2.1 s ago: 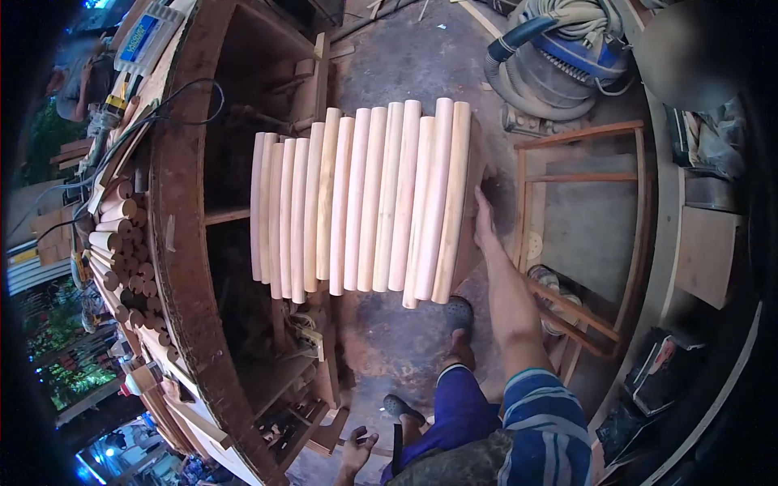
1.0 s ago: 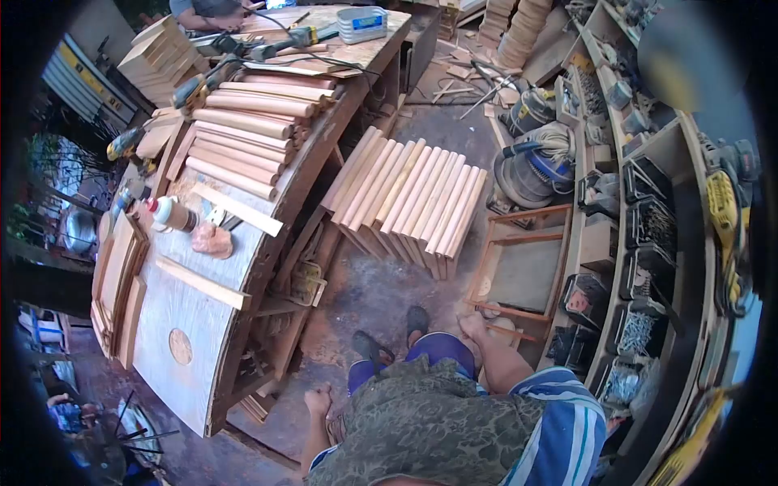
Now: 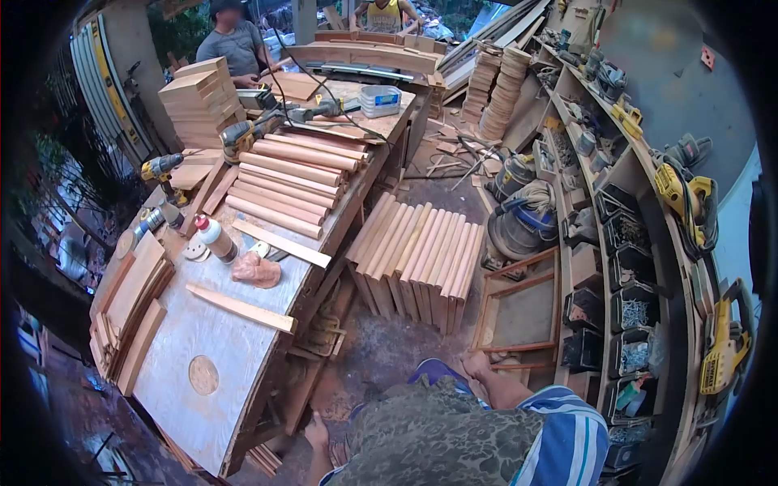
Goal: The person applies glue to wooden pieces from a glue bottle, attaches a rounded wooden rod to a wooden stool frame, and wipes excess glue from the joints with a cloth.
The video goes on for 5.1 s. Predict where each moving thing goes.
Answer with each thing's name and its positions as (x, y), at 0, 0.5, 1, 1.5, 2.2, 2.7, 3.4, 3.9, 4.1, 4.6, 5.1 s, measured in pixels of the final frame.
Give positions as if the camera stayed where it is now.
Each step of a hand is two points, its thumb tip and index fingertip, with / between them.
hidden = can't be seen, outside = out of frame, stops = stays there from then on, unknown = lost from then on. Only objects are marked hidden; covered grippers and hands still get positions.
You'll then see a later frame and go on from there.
left hand: (315, 412)/(317, 420) (329, 417)/(328, 421) (308, 369)/(302, 366) (220, 371)/(209, 375) (218, 372)/(211, 375) (219, 372)/(218, 372) (216, 374)/(211, 379) stops
right hand: (459, 354)/(467, 356) (444, 353)/(448, 361) (446, 356)/(448, 362) (458, 362)/(459, 364) (459, 334)/(460, 338) (467, 335)/(469, 339) (464, 328)/(465, 333) (459, 328)/(459, 332) (458, 328)/(459, 332) (459, 330)/(460, 334) (465, 341)/(465, 346)

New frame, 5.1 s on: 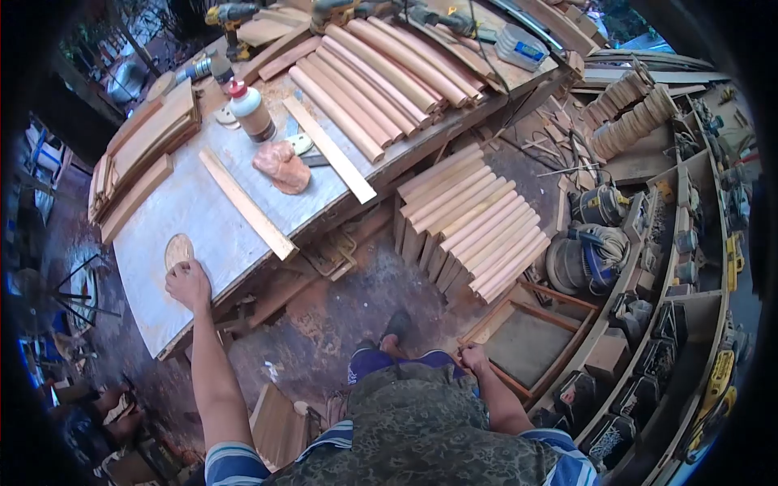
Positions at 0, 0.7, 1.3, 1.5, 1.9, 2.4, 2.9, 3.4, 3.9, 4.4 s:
right hand: (461, 347)/(458, 351) (468, 328)/(465, 332) (468, 327)/(466, 329) (466, 326)/(466, 328) (465, 326)/(464, 330) (465, 323)/(464, 328) (465, 329)/(463, 331) stops

